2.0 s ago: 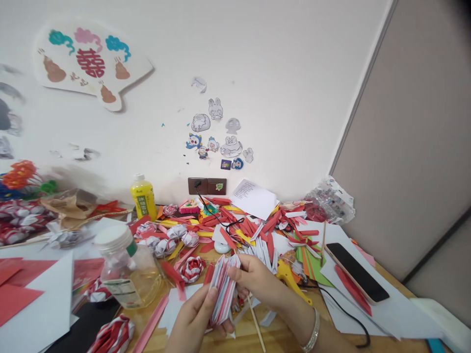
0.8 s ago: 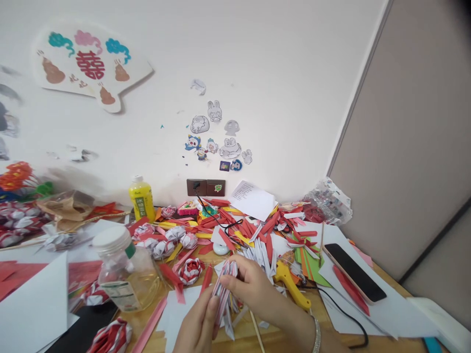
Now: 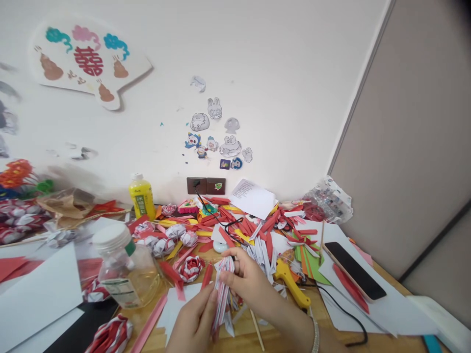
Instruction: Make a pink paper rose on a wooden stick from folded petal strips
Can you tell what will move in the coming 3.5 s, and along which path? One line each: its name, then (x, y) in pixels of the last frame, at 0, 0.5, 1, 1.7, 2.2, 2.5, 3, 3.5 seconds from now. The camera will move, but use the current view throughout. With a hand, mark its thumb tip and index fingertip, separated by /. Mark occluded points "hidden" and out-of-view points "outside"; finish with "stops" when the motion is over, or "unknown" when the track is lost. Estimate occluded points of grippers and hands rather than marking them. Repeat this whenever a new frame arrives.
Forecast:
bundle of pink and white folded petal strips: (222, 290) (222, 289) (226, 295) (228, 301) (226, 293) (225, 300) (223, 291) (224, 291)
left hand: (224, 291)/(225, 310) (226, 302)/(230, 289) (232, 299)/(236, 292) (231, 295)/(232, 314) unknown
right hand: (218, 274)/(221, 263) (219, 269)/(222, 273) (218, 276)/(227, 281) (227, 278)/(219, 282) (220, 276)/(229, 283) (220, 274)/(234, 282) (220, 275)/(221, 273) (225, 271)/(221, 273)

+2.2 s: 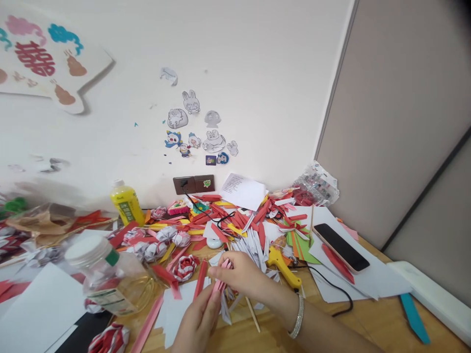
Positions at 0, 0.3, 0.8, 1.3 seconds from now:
right hand: (211, 272)/(221, 277) (211, 270)/(226, 275) (210, 272)/(212, 269) (214, 267)/(212, 269)

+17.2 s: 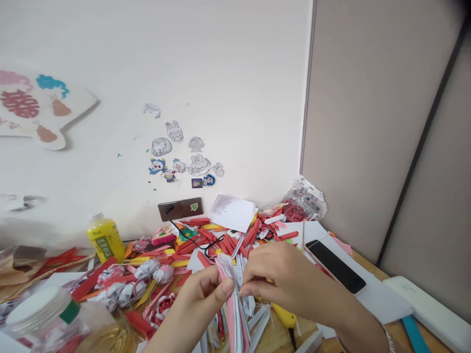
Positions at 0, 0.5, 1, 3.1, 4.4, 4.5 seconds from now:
bundle of pink and white folded petal strips: (233, 304) (217, 278) (208, 281) (218, 292) (219, 263) (213, 252)
thin dark elastic band: hidden (217, 275) hidden (214, 293) (217, 265) hidden
left hand: (236, 275)/(230, 298) (215, 266)/(209, 289) (205, 270)/(206, 287) (195, 295)/(208, 282) (214, 265)/(217, 272) (207, 259)/(209, 265)
right hand: (236, 290)/(250, 297) (223, 269)/(228, 279) (211, 309)/(211, 275) (210, 303)/(205, 312) (220, 270)/(231, 280) (219, 276)/(231, 287)

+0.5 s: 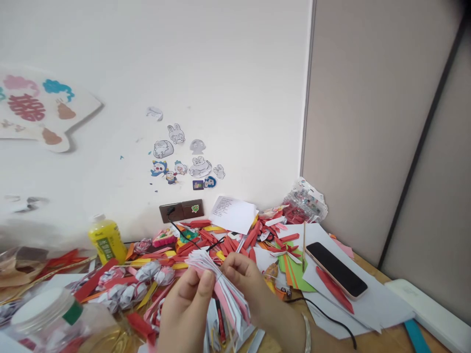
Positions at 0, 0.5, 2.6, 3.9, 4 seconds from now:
bundle of pink and white folded petal strips: (219, 280) (209, 283) (220, 295) (221, 266) (215, 254)
thin dark elastic band: (219, 277) hidden (216, 295) (219, 267) hidden
left hand: (217, 268)/(211, 291) (207, 272)/(208, 289) (198, 297)/(210, 284) (216, 267)/(219, 274) (209, 261)/(211, 267)
right hand: (225, 271)/(229, 281) (213, 311)/(213, 277) (212, 305)/(207, 314) (222, 272)/(232, 282) (220, 278)/(232, 289)

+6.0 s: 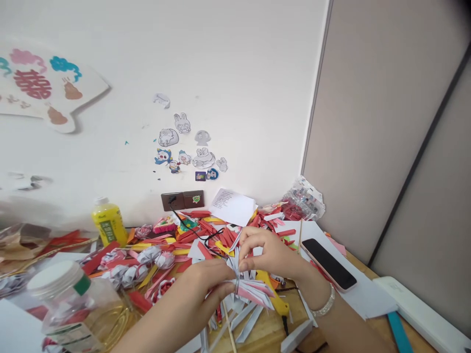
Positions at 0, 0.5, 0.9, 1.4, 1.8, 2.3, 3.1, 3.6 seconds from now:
bundle of pink and white folded petal strips: (238, 287) (223, 247) (227, 254) (234, 260) (234, 253) (232, 251) (236, 249) (236, 247)
thin dark elastic band: (237, 276) (217, 250) hidden hidden hidden hidden hidden hidden
left hand: (235, 281)/(230, 302) (222, 246)/(224, 260) (226, 252)/(224, 272) (234, 258)/(229, 283) (237, 255)/(236, 270) (228, 260)/(232, 259) (228, 273)/(234, 261) (229, 270)/(233, 259)
right hand: (235, 270)/(240, 269) (235, 254)/(224, 263) (245, 275)/(228, 278) (235, 280)/(245, 285) (227, 254)/(236, 259) (225, 252)/(227, 260) (230, 245)/(235, 258) (232, 243)/(237, 259)

